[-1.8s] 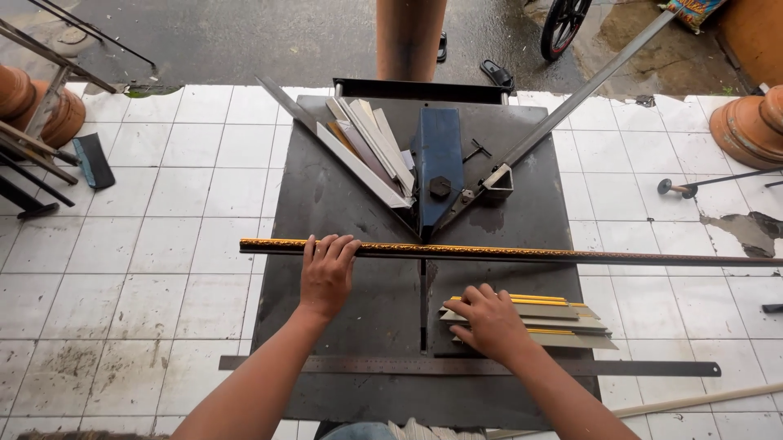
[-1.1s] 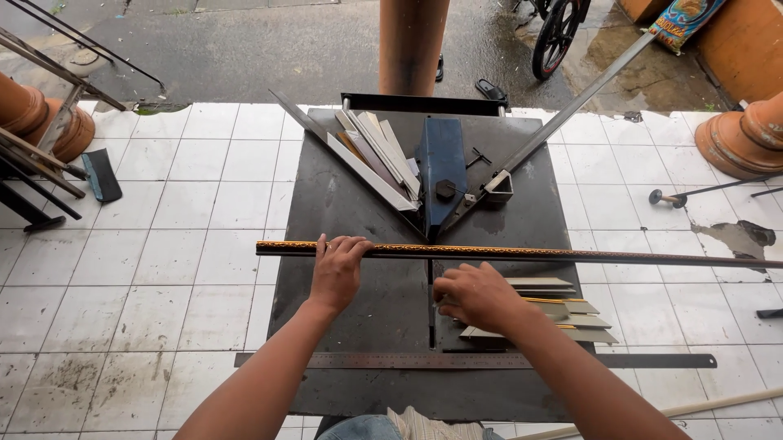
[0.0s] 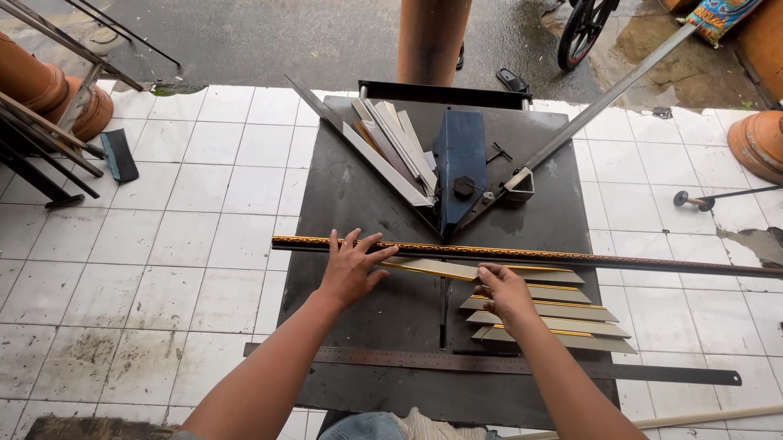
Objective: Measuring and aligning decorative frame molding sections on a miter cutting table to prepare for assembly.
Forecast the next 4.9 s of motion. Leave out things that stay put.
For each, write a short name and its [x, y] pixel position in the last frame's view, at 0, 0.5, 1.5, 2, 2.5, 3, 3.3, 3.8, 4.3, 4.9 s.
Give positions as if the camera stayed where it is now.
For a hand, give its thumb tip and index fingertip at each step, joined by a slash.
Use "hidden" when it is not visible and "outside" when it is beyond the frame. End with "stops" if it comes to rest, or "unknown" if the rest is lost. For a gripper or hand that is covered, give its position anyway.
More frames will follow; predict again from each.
long black and gold molding strip: [526, 257] [526, 257] [510, 250] [511, 250] [508, 251] [518, 248] [523, 249] [513, 253] stops
beige mitered molding piece with gold edge: [434, 268] [422, 271] [412, 281] [397, 283] [369, 259] [392, 258] [391, 257] [376, 259] stops
left hand: [386, 272]/[396, 248] [382, 267]/[395, 251] [387, 280]/[393, 253] [377, 284]/[377, 269] [357, 268]/[361, 250] [383, 262]/[387, 260] [381, 262]/[385, 259] [363, 263]/[366, 259] [368, 263]/[372, 259] [366, 264]/[373, 260]
right hand: [480, 270]/[480, 267] [513, 284]/[515, 269] [499, 257]/[496, 250] [497, 255]/[497, 249] [496, 257]/[495, 249] [523, 256]/[523, 249] [523, 253]/[522, 247] [507, 260]/[506, 251] stops

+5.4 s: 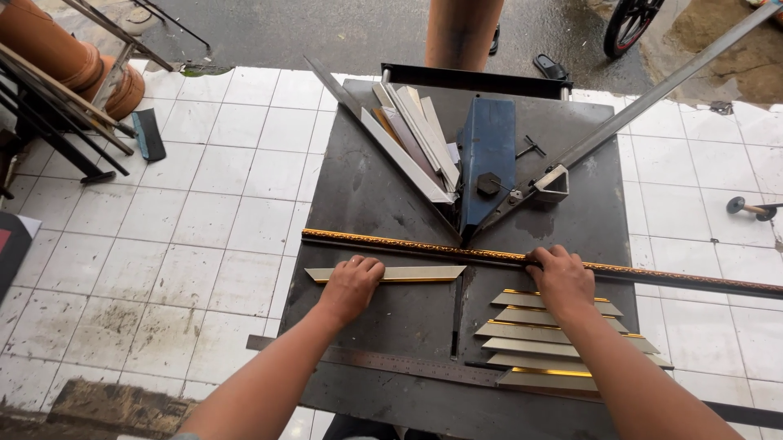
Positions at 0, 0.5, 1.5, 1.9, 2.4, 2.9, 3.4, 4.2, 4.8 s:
long black and gold molding strip: [541, 264] [536, 263] [541, 265] [540, 268] [538, 263] [536, 267] [524, 266] [517, 266] [525, 266]
beige mitered molding piece with gold edge: [385, 274] [346, 217] [383, 241] [379, 243] [375, 249] [379, 249] [378, 248] [372, 250] [374, 242]
left hand: [373, 282]/[378, 275] [352, 211]/[339, 217] [395, 261]/[395, 246] [392, 267]/[388, 251] [388, 255]/[397, 240] [404, 271]/[399, 251] [404, 280]/[401, 253] [389, 270]/[397, 254] [392, 262]/[400, 254]
right hand: [533, 270]/[532, 262] [527, 269]/[528, 261] [532, 272]/[532, 264] [529, 276]/[530, 261] [527, 271]/[526, 260] [528, 275]/[527, 265] [506, 273]/[507, 264] [507, 274]/[507, 261] [515, 274]/[514, 260]

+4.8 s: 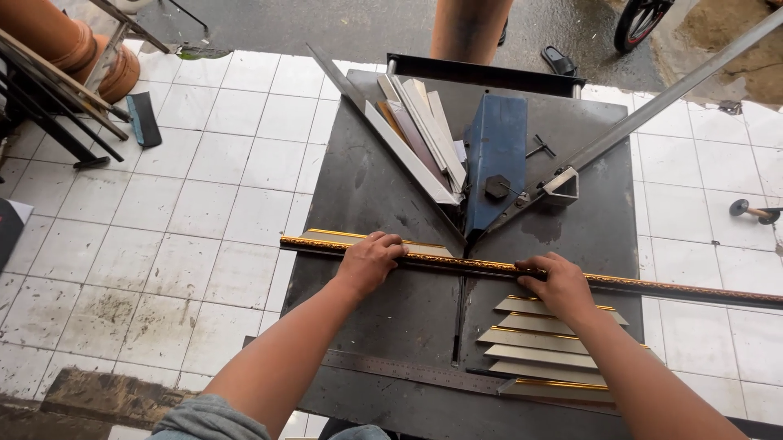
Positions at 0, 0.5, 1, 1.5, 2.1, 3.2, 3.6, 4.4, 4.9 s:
left hand: [393, 264]/[401, 256] [398, 265]/[402, 251] [399, 266]/[407, 243] [400, 266]/[408, 243] [399, 264]/[409, 242] [398, 265]/[411, 244] [396, 265]/[410, 246] [397, 265]/[412, 250] [398, 265]/[407, 244]

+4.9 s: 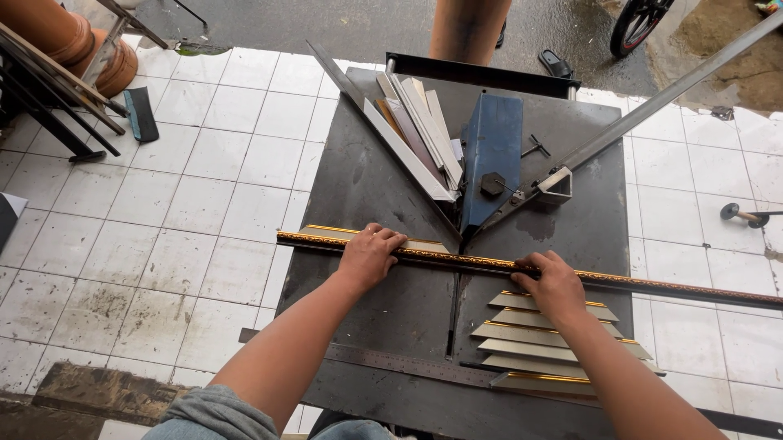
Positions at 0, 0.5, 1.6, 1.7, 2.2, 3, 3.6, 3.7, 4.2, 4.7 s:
beige mitered molding piece with gold edge: [373, 238] [358, 232] [369, 220] stops
left hand: [394, 260]/[403, 239] [376, 254]/[385, 234] [388, 242]/[397, 222] stops
right hand: [516, 278]/[519, 265] [497, 274]/[502, 261] [512, 264]/[515, 252] [512, 263]/[515, 251] [511, 264]/[514, 251] [518, 266]/[512, 255] stops

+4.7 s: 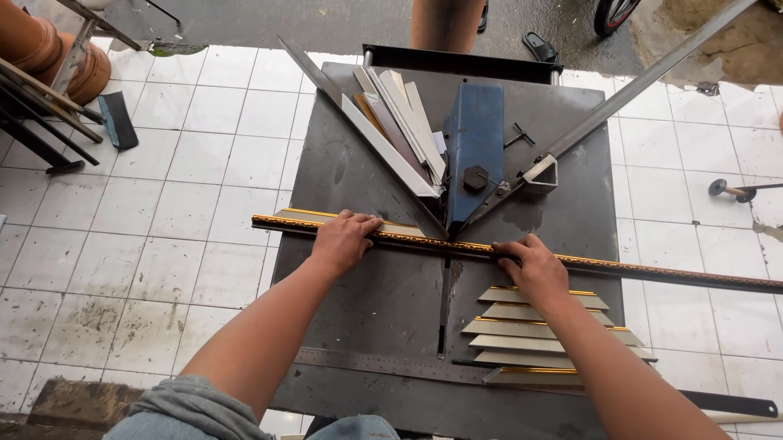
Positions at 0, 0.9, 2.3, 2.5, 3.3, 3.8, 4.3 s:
long black and gold molding strip: [517, 255] [515, 255] [514, 254] [516, 254] [516, 238] [527, 248] [618, 268]
beige mitered molding piece with gold edge: [350, 222] [349, 222] [350, 223] [350, 222] [353, 206] [353, 214] [349, 250]
short black and gold molding piece: hidden hidden hidden hidden hidden [351, 226] [347, 261]
left hand: [369, 244]/[378, 224] [368, 244]/[378, 222] [369, 243]/[380, 221] [370, 243]/[380, 221] [371, 227]/[382, 205] [370, 236]/[381, 214] [365, 272]/[378, 248]
right hand: [504, 262]/[497, 250] [503, 261]/[500, 250] [504, 262]/[501, 249] [504, 261]/[501, 247] [503, 246]/[498, 234] [501, 255]/[497, 243] [501, 262]/[497, 253]

